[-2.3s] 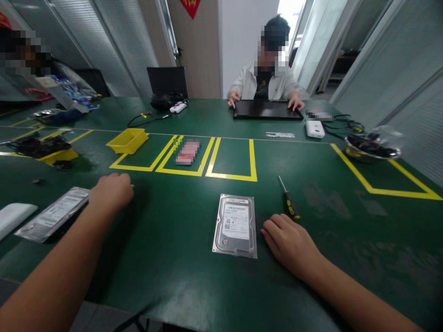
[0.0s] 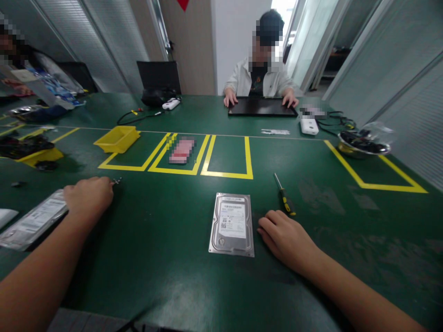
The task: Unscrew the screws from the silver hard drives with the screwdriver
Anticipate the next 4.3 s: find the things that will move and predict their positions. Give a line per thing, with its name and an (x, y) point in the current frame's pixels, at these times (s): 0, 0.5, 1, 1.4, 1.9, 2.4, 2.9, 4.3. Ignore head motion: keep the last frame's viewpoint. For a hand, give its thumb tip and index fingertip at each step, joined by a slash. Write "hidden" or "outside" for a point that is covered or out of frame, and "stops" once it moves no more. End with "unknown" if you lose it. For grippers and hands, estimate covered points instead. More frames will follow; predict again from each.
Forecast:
left hand: (115, 185)/(107, 188) (133, 171)/(127, 175) (254, 219)/(257, 223) (256, 222)/(259, 226) (256, 219)/(256, 224) stops

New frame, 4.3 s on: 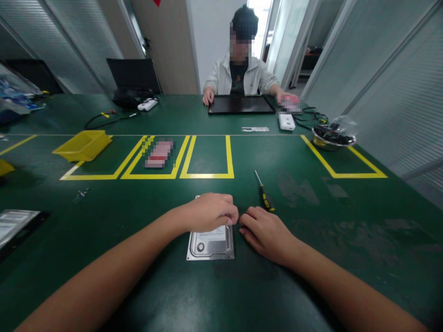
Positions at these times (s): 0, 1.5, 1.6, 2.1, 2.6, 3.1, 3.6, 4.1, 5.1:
black and yellow screwdriver: (264, 195) (264, 195) (264, 195) (263, 194) (274, 190) (278, 178) (249, 188) (241, 191) (242, 193)
left hand: (231, 221)/(232, 225) (227, 222)/(229, 224) (225, 228)/(228, 224) (224, 241)/(232, 227) (225, 240)/(232, 226) (223, 242)/(231, 227) (224, 244)/(230, 229) (225, 250)/(230, 229) (225, 251)/(229, 229)
right hand: (243, 229)/(244, 229) (245, 227)/(245, 228) (249, 219)/(249, 221) (261, 203)/(261, 191) (261, 196)/(264, 184) (266, 182)/(259, 174) (237, 190)/(243, 189) (230, 193)/(235, 192) (230, 195)/(237, 195)

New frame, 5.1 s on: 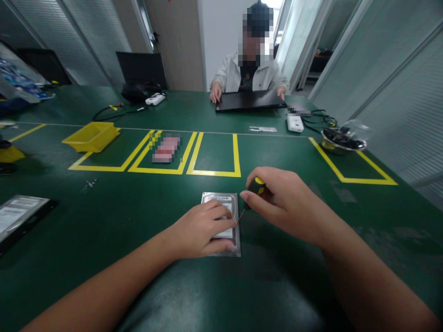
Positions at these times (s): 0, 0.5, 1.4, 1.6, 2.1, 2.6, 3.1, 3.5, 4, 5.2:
black and yellow screwdriver: (254, 191) (251, 201) (251, 204) (250, 205) (249, 206) (250, 203) (248, 204) (248, 205) (253, 206) (259, 216)
left hand: (234, 248)/(238, 227) (234, 248)/(238, 227) (229, 245)/(233, 230) (227, 242)/(230, 229) (213, 208)/(209, 197) (214, 205)/(208, 186) (214, 205)/(208, 187) (214, 206)/(208, 187) (214, 207)/(208, 187) (213, 206)/(204, 188)
right hand: (245, 192)/(251, 192) (247, 186)/(254, 201) (258, 206)/(249, 203) (255, 200)/(247, 201) (261, 203)/(249, 203) (256, 200)/(253, 200) (256, 197)/(249, 200) (254, 197)/(251, 199) (253, 198)/(255, 197) (262, 208)/(253, 206)

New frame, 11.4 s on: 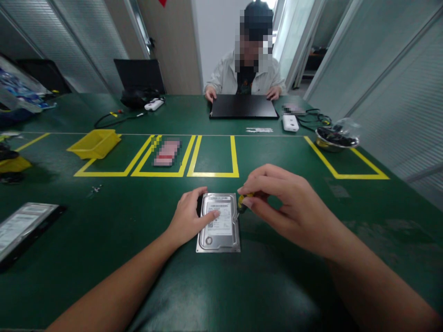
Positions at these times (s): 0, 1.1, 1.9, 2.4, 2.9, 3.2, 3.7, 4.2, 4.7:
right hand: (250, 200)/(241, 201) (249, 198)/(240, 196) (257, 198)/(239, 197) (253, 198)/(242, 197) (261, 202)/(235, 197) (259, 200)/(236, 195) (256, 197)/(240, 192) (260, 201)/(236, 198) (253, 200)/(237, 194)

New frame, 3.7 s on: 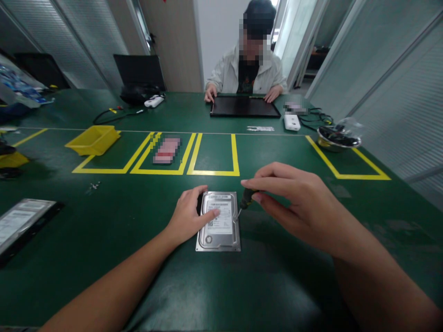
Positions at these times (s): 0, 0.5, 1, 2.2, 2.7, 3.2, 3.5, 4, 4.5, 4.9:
black and yellow screwdriver: (247, 197) (246, 201) (246, 198) (248, 196) (247, 196) (246, 197) (246, 197) (246, 196) (313, 192) (304, 195)
right hand: (259, 196)/(242, 190) (263, 199)/(238, 196) (256, 198)/(239, 193) (258, 196)/(245, 190) (256, 196)/(244, 190) (257, 196)/(245, 192) (254, 194)/(245, 189) (252, 199)/(243, 191) (310, 203)/(310, 185) (303, 199)/(306, 191)

